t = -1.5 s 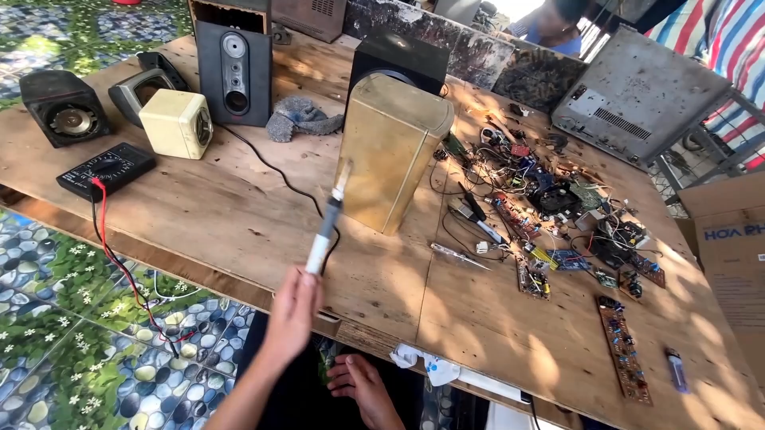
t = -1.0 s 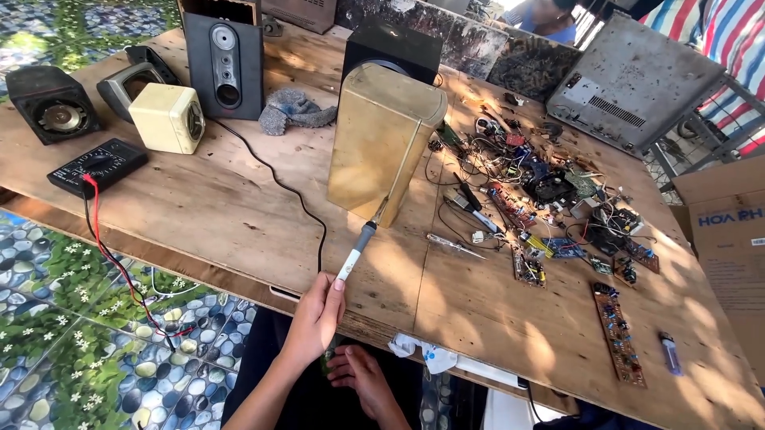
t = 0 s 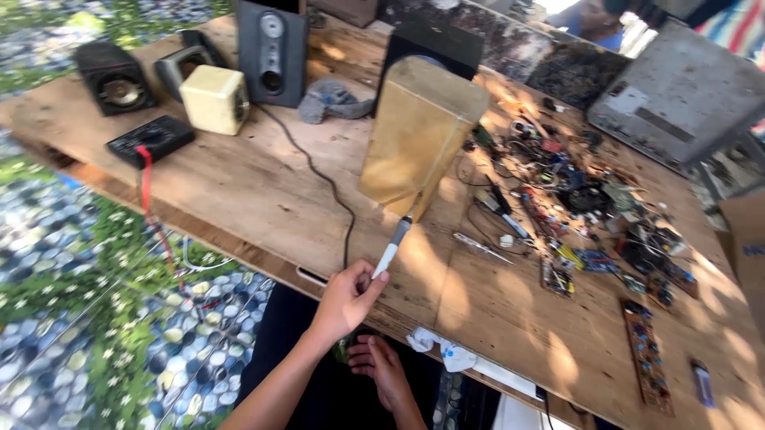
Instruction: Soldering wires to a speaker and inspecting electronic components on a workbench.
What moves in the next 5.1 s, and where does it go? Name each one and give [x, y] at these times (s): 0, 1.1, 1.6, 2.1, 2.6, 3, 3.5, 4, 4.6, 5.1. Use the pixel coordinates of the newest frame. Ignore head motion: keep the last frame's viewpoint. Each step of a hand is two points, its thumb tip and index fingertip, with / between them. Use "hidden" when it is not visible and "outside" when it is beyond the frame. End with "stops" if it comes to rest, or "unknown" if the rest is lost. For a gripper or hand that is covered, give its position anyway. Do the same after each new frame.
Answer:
white and grey soldering iron: [396, 240] [392, 242] [407, 252] [535, 165] [526, 164] [487, 188] [483, 192] [579, 140] [468, 180] [472, 178]
tall tan speaker cabinet: [420, 136] [420, 136] [420, 136] [420, 136] [423, 125] [426, 125] [428, 125] [424, 120] [414, 119] [416, 116]
left hand: [383, 279]/[375, 291] [377, 278]/[373, 291] [385, 296]/[377, 298] [471, 150]/[457, 118] [462, 147]/[447, 84] [456, 163]/[450, 85] [453, 157]/[451, 84] [446, 150]/[448, 80] [421, 120]/[421, 59] [422, 122]/[425, 60]
right hand: [372, 340]/[358, 340] [370, 344]/[356, 343] [430, 343]/[428, 339] [507, 160]/[522, 156] [516, 176]/[518, 154] [484, 197]/[481, 180] [484, 207]/[479, 182] [563, 143]/[597, 145] [460, 187]/[467, 172] [464, 188]/[467, 175]

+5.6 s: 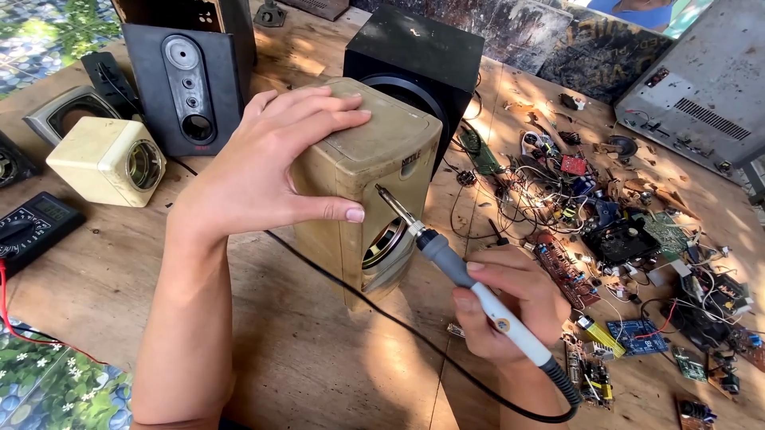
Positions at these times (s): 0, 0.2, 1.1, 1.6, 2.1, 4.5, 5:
white and grey soldering iron: [469, 279] [468, 286] [562, 304] [537, 344] [513, 343] hidden hidden
tall tan speaker cabinet: [362, 189] [366, 186] [362, 190] [394, 199] [366, 209] stops
left hand: [358, 223]/[366, 118] [364, 227]/[369, 118] [399, 230]/[375, 114] [441, 255]/[409, 155] [189, 232]/[189, 181] [48, 250]/[15, 233] [55, 249]/[31, 236]
right hand: [456, 286]/[481, 269] [454, 290]/[481, 275] [520, 325]/[549, 312] [497, 370]/[516, 330] [476, 370]/[495, 347] unknown

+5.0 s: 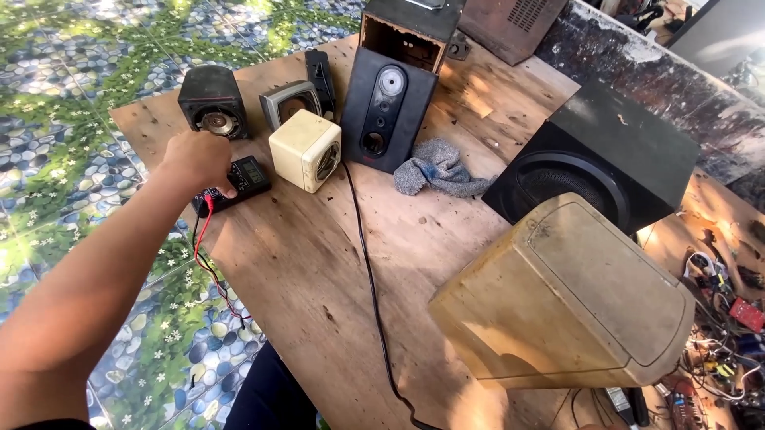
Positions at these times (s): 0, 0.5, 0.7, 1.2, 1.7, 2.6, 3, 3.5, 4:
left hand: [230, 195]/[219, 179] [222, 198]/[209, 181] [219, 195]/[202, 177] [221, 193]/[207, 170] [223, 192]/[208, 171] [222, 193]/[207, 171] [221, 192]/[207, 172] [219, 194]/[204, 176] [219, 189]/[207, 168]

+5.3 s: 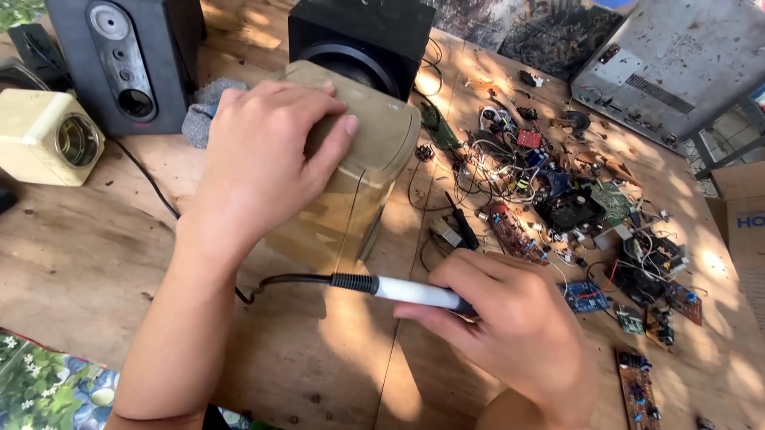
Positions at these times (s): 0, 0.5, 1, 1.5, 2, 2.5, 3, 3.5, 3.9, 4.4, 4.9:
white and grey soldering iron: [448, 299] [412, 291] [451, 257] [450, 208] [437, 183] [428, 186] [422, 187] [428, 193] [428, 198] [434, 208] [426, 216]
left hand: [345, 121]/[334, 112] [398, 214]/[349, 102] [394, 265]/[363, 251] [365, 204]/[313, 210] [356, 179]/[323, 180] [351, 174]/[316, 185] [343, 173]/[306, 184] [345, 183]/[305, 186] [346, 183]/[307, 186] [359, 189]/[312, 196] [334, 207]/[312, 214]
right hand: [407, 312]/[434, 298] [379, 306]/[408, 290] [411, 271]/[438, 250] [475, 238]/[509, 200] [519, 201]/[532, 182] [502, 201]/[511, 188] [498, 205]/[510, 195] [514, 210]/[525, 205] [519, 217]/[522, 215] [512, 217]/[504, 232] [513, 224]/[513, 226]

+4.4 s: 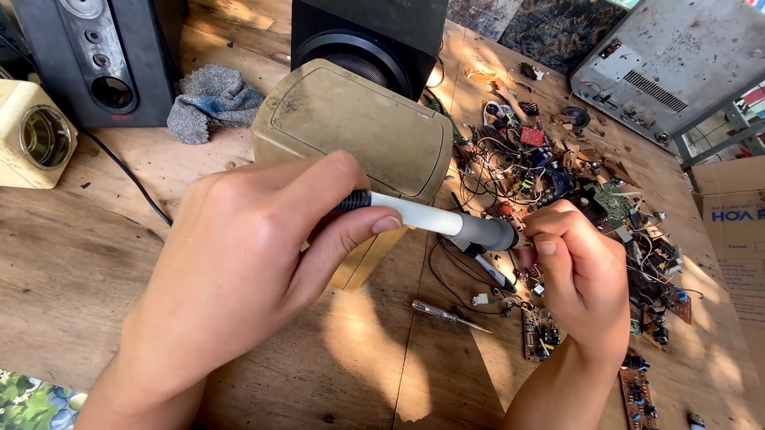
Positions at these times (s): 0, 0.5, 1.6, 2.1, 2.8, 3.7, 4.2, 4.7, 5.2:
white and grey soldering iron: [463, 226] [452, 234] [429, 222] [442, 232] [442, 219] [442, 221] [452, 232] [456, 238] [449, 237]
left hand: [389, 212]/[333, 222] [354, 228]/[327, 236] [289, 144]/[284, 217] [316, 144]/[282, 219] [323, 139]/[288, 217] [330, 143]/[296, 218] [338, 154]/[307, 217] [348, 154]/[314, 219] [344, 149]/[328, 203]
right hand: [537, 231]/[527, 245] [542, 241]/[540, 241] [531, 246]/[544, 233] [574, 250]/[544, 261] [536, 249]/[556, 237] [531, 244]/[543, 239] [578, 242]/[549, 268] [521, 267]/[541, 253] [529, 263]/[529, 262]

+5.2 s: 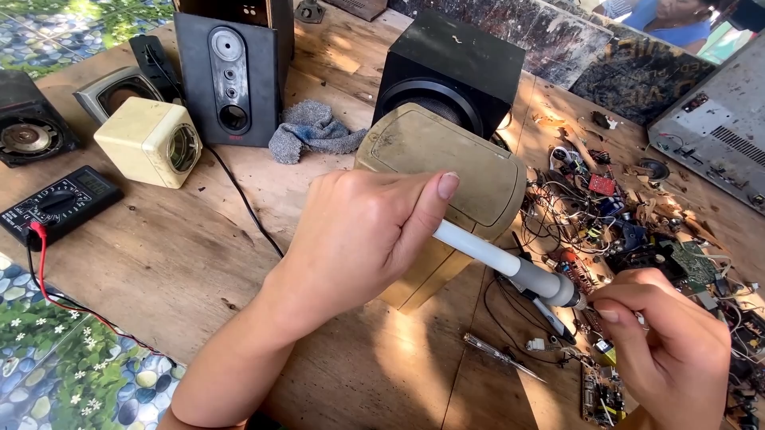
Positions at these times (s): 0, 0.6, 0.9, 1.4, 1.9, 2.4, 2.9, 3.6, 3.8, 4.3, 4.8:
white and grey soldering iron: [520, 269] [520, 265] [528, 268] [670, 335] outside [723, 396] [712, 386] [712, 393] [713, 397] [706, 393] [691, 391]
left hand: [445, 181]/[420, 224] [442, 171]/[421, 215] [444, 174]/[414, 226] [558, 333]/[524, 291] [563, 411]/[550, 384] [588, 361]/[561, 342] [569, 353]/[555, 340] [578, 352]/[551, 334] [570, 357]/[553, 341] [568, 354]/[552, 339] [552, 342]/[547, 330]
right hand: [598, 308]/[598, 306] [595, 300]/[582, 322] [585, 319]/[611, 313] [764, 347]/[731, 331] unknown

